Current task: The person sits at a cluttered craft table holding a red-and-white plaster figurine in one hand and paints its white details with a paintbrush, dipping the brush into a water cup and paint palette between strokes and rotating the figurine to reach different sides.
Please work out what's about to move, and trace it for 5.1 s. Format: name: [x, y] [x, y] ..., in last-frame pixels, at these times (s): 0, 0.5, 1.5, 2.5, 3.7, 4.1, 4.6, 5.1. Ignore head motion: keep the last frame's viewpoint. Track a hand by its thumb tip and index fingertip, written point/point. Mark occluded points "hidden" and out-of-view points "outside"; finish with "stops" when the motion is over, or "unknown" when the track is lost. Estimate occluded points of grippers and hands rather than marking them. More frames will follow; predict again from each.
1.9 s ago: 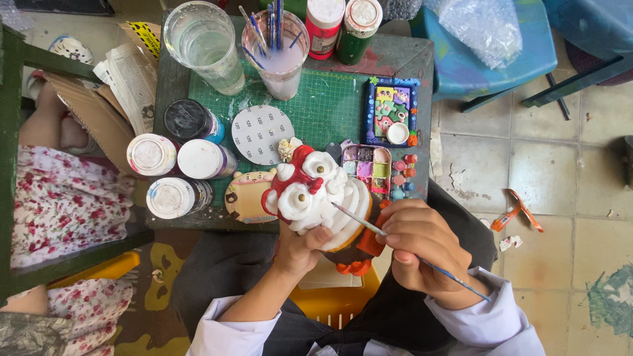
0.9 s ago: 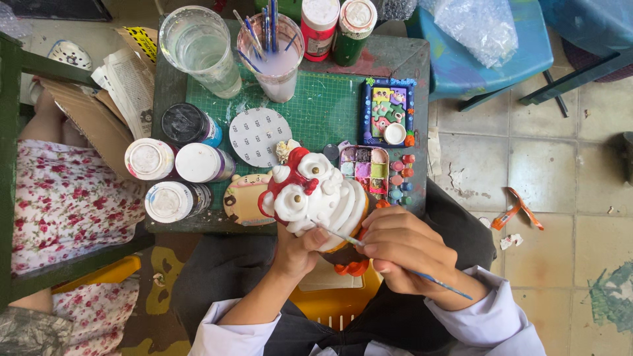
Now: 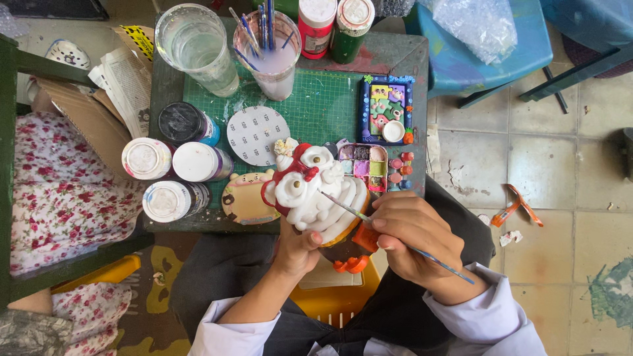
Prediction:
thin blue-handled paintbrush: [398, 237] [399, 246] [388, 246] [395, 244] [391, 255] [382, 252] [392, 255] [398, 236]
left hand: [316, 239]/[315, 181] [315, 242]/[312, 182] [317, 239]/[320, 181] [320, 240]/[321, 181] [319, 241]/[320, 183] [327, 245]/[329, 186] stops
right hand: [375, 235]/[378, 216] [378, 255]/[374, 230] [362, 254]/[366, 228] [365, 249]/[375, 222] [365, 266]/[368, 239] [353, 262]/[360, 236] [365, 265]/[365, 239] [370, 237]/[374, 219]

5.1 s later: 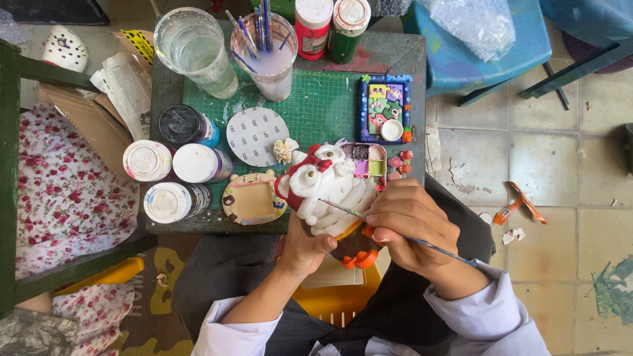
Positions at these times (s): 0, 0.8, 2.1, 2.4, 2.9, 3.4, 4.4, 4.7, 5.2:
thin blue-handled paintbrush: [398, 232] [401, 216] [422, 224] [405, 239] [410, 232] [409, 224] [430, 214] [411, 224] [409, 229]
right hand: [371, 233]/[374, 216] [374, 219]/[380, 206] [394, 222]/[396, 203] [369, 244]/[374, 224] [386, 233]/[382, 219] [378, 221]/[381, 209] [411, 202]/[406, 197] [386, 217]/[386, 207] [385, 223]/[385, 213]

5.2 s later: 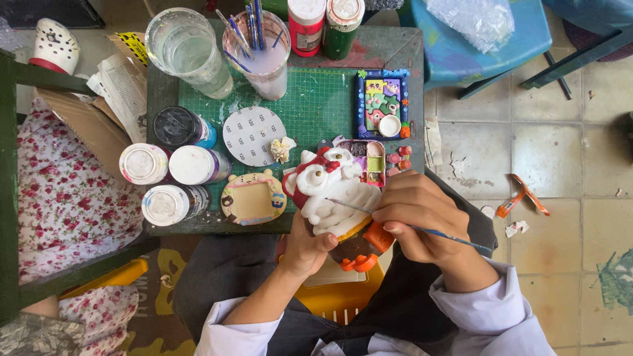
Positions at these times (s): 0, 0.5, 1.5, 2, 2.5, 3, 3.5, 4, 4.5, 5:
red-and-white plaster figurine: [337, 206] [337, 206] [337, 207] [338, 207] [338, 207] [325, 206] stops
thin blue-handled paintbrush: [408, 224] [410, 231] [418, 218] [416, 217] [425, 215] [438, 246] [433, 258] [415, 266] [423, 263] [420, 262]
left hand: [333, 239]/[337, 187] [332, 239]/[336, 185] [332, 240]/[337, 187] [332, 240]/[338, 189] [332, 241]/[336, 188] [345, 250]/[317, 194] [346, 251]/[318, 193] [345, 250]/[313, 194] stops
right hand: [383, 220]/[383, 209] [387, 228]/[382, 219] [395, 207]/[392, 200] [393, 206]/[391, 199] [405, 200]/[403, 195] [422, 253]/[410, 227] [413, 262]/[403, 236] [389, 281]/[382, 247] [404, 278]/[393, 244] [389, 273]/[386, 237]

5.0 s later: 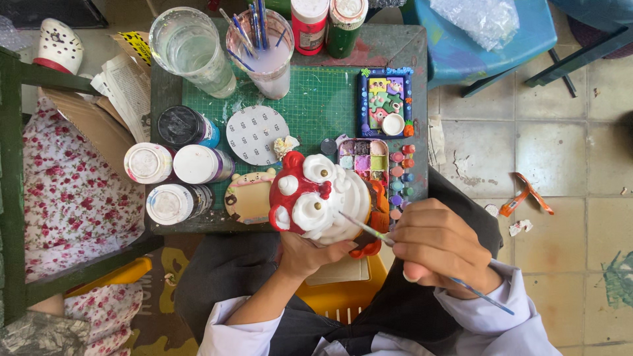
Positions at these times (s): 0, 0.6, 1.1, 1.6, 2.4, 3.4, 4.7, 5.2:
thin blue-handled paintbrush: [425, 262] [419, 275] [430, 244] [426, 242] [424, 256] [426, 246] [419, 248] [411, 252]
right hand: [395, 273]/[391, 237] [397, 294]/[386, 258] [409, 251]/[401, 227] [404, 250]/[396, 226] [399, 264]/[398, 233] [404, 252]/[400, 226] [393, 247]/[392, 227] [382, 251]/[387, 228]

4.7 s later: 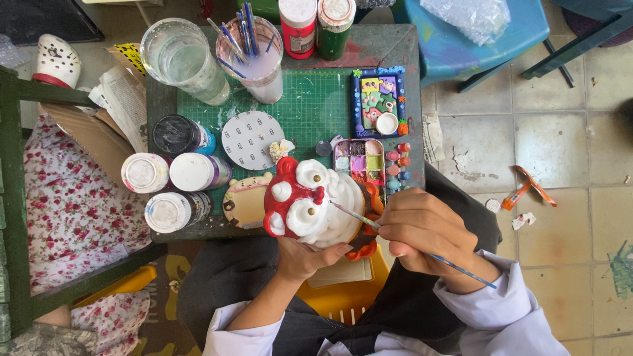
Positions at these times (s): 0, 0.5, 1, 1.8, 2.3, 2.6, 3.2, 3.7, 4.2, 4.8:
red-and-white plaster figurine: [322, 207] [321, 205] [322, 205] [351, 239] [354, 232] [356, 233] [353, 234] stops
thin blue-handled paintbrush: [412, 244] [405, 249] [408, 252] [455, 170] [427, 182] [416, 196] [409, 204] [410, 207] [422, 186] [419, 160]
left hand: [343, 248]/[313, 195] [341, 247]/[312, 194] [342, 246]/[313, 192] [335, 229]/[367, 219] [339, 218]/[372, 217] [340, 218]/[369, 218] [335, 218]/[364, 217] [334, 217]/[363, 217] [333, 220]/[364, 223] [338, 222]/[370, 216]
right hand: [386, 245]/[385, 225] [376, 249]/[380, 226] [381, 250]/[383, 231] [430, 178]/[425, 180] [387, 196]/[399, 185] [377, 203]/[391, 191] [376, 209]/[384, 199] [381, 211]/[387, 200] [397, 186]/[393, 187] [404, 165]/[398, 179]

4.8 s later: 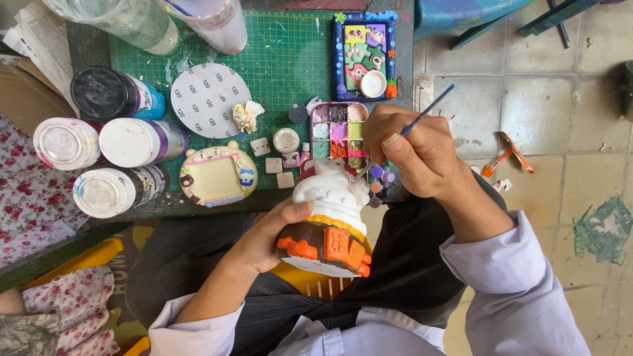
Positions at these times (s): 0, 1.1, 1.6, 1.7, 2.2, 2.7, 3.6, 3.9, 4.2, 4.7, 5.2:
red-and-white plaster figurine: [326, 218] [328, 217] [328, 216] [328, 215] [327, 212] [327, 214] [336, 230] [329, 229] [332, 227] [325, 226] [321, 223]
thin blue-handled paintbrush: [405, 131] [389, 106] [405, 205] [402, 210] [392, 212] [384, 214] [315, 139] [300, 142] [297, 142] [348, 95] [415, 219]
left hand: [308, 202]/[347, 192] [308, 207]/[349, 188] [308, 197]/[345, 197] [306, 194]/[343, 194] [304, 194]/[342, 193] [305, 195]/[342, 192] [331, 218]/[359, 204] [323, 219]/[352, 201] [321, 217]/[341, 199] [308, 208]/[348, 197] [293, 202]/[339, 204]
right hand: [387, 137]/[379, 153] [367, 113]/[367, 127] [360, 220]/[369, 187] [361, 221]/[366, 189] [351, 218]/[361, 189] [345, 219]/[357, 191] [294, 146]/[304, 140] [284, 148]/[288, 138] [283, 151]/[283, 139] [332, 92]/[331, 105] [393, 224]/[375, 198]

